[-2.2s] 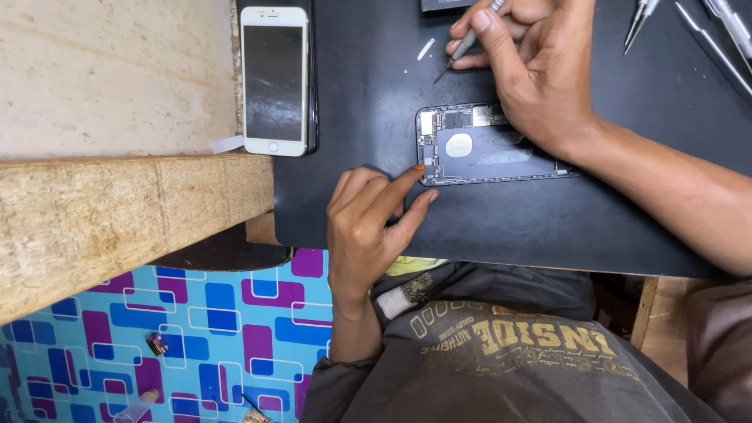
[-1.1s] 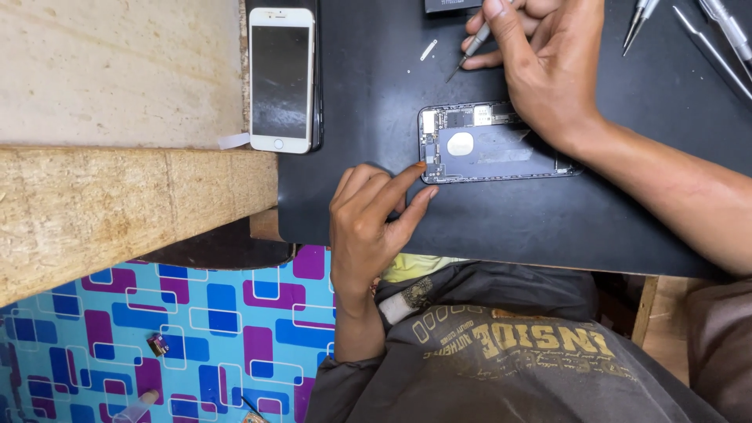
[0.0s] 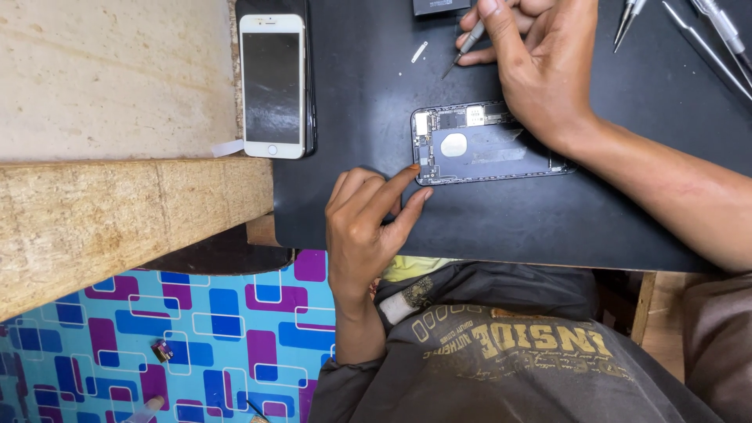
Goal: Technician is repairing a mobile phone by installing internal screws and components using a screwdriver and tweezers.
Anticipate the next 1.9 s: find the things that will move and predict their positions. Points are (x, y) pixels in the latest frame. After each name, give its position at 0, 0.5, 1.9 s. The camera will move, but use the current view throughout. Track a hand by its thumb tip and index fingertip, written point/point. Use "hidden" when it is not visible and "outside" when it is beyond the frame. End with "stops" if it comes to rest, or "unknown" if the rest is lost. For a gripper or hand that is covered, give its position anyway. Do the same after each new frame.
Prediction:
silver screwdriver with red cap: (474, 36) (461, 153) (429, 175)
right hand: outside (441, 170)/(470, 122) (425, 187)/(427, 170)

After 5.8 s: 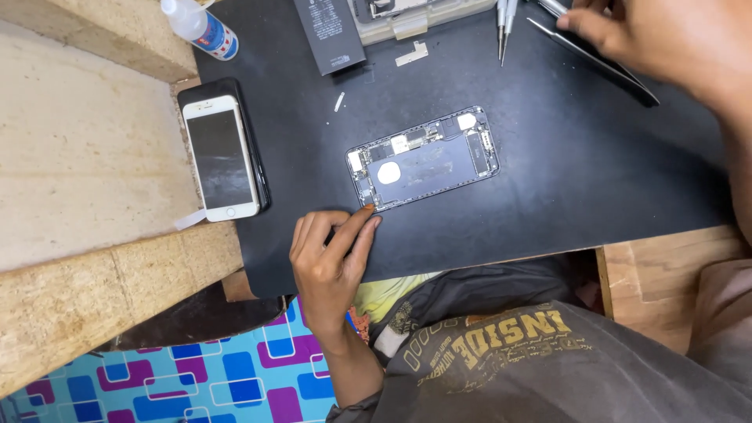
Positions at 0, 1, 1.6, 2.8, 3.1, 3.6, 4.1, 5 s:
silver screwdriver with green cap: hidden (531, 44) (337, 86) (350, 79) (342, 129) (325, 133) (395, 119) outside
left hand: (375, 216)/(372, 207) (372, 215)/(365, 207) (370, 216)/(356, 199) (373, 216)/(357, 200) (371, 218)/(357, 202) (372, 216)/(357, 202) (372, 216)/(357, 202) (379, 216)/(366, 200)
right hand: (568, 29)/(582, 28) (533, 29)/(521, 45) (341, 98)/(350, 61) (352, 93)/(368, 68) (348, 138)/(339, 131) (344, 121)/(349, 115) (410, 120)/(392, 112) (582, 8)/outside

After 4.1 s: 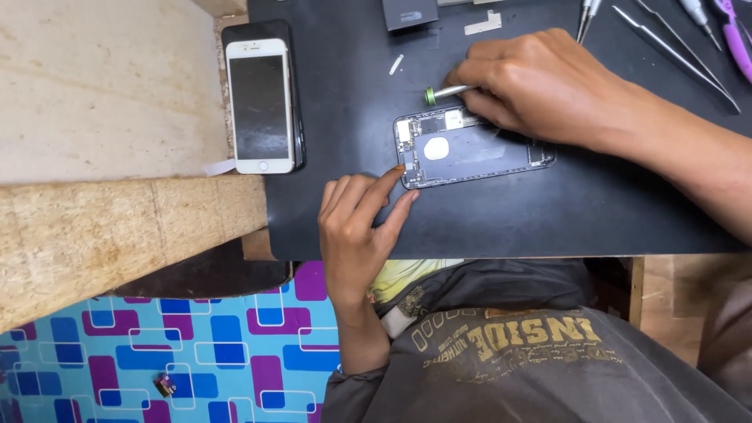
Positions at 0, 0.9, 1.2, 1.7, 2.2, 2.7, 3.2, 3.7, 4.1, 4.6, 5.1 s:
silver screwdriver with green cap: (454, 90) outside (658, 14) stops
metal tweezers: (679, 54) (679, 54) (679, 54) (658, 57) (509, 66) (511, 63) (507, 63) (505, 66) stops
right hand: (469, 94)/(450, 82) (672, 1)/outside (663, 50)/(695, 33) (660, 60)/(661, 47) (529, 56)/(516, 54) (527, 55)/(518, 52) (527, 55)/(519, 50) (527, 55)/(516, 53) stops

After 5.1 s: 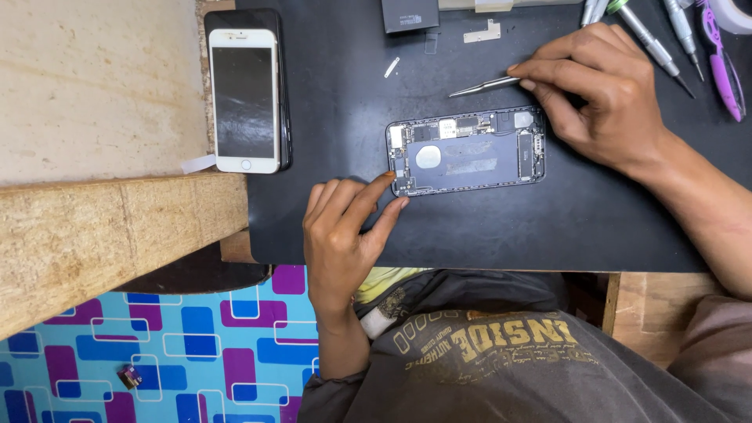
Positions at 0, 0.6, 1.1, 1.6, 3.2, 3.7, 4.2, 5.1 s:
silver screwdriver with green cap: (647, 40) (647, 40) (647, 40) (647, 40) (647, 40) (647, 40) (589, 82) (457, 176)
metal tweezers: (499, 82) (454, 171) (451, 171) (453, 170) hidden hidden hidden hidden
right hand: (523, 72)/(513, 71) (481, 159)/(462, 159) stops

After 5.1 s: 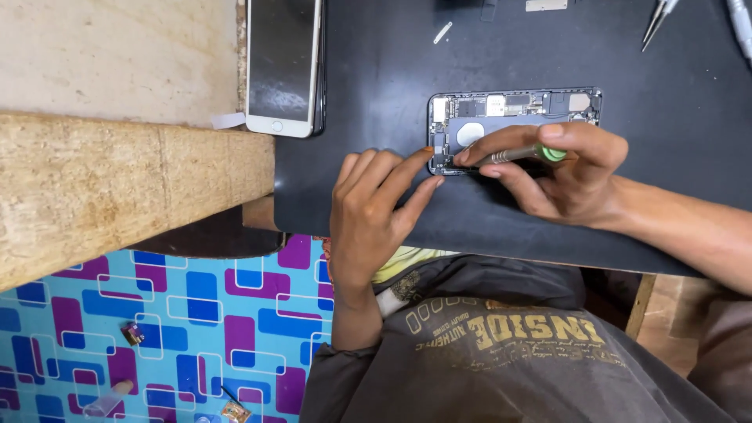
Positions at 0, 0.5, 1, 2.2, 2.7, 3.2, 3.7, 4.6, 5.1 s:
silver screwdriver with green cap: (511, 154) (508, 152) (510, 152) (507, 150) (508, 150) (490, 157) (477, 166) stops
right hand: (493, 167)/(550, 134) (488, 163)/(541, 135) (485, 163)/(544, 127) (484, 160)/(539, 126) (486, 161)/(540, 126) (475, 175)/(517, 135) (464, 177)/(491, 149) (456, 175)/(482, 149) (452, 177)/(481, 150)

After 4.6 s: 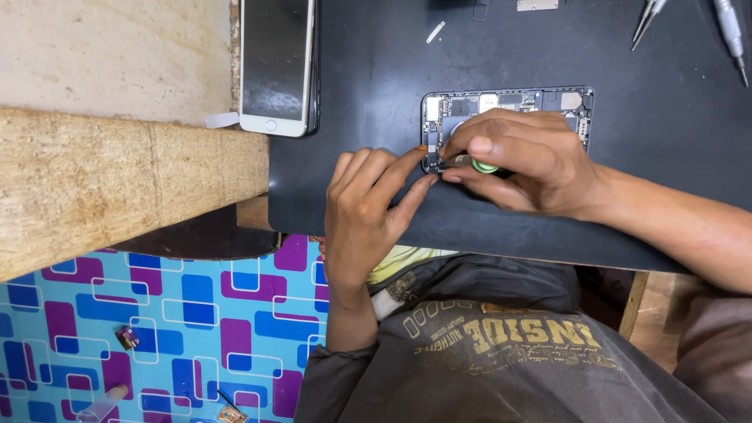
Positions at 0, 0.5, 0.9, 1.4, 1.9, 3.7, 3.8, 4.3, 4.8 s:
silver screwdriver with green cap: (468, 162) (466, 163) (469, 162) (468, 161) (467, 161) outside outside outside outside
left hand: (435, 173)/(424, 152) (434, 174)/(424, 153) (435, 172)/(424, 151) (436, 173)/(425, 150) (436, 173)/(426, 150) (462, 188)/(462, 165) (462, 189)/(465, 164) (454, 183)/(462, 161) (453, 176)/(463, 153)
right hand: (449, 171)/(473, 143) (445, 173)/(472, 145) (452, 168)/(473, 144) (450, 167)/(472, 143) (449, 169)/(475, 143) (740, 15)/outside (734, 12)/(749, 3) outside (704, 52)/(702, 39)

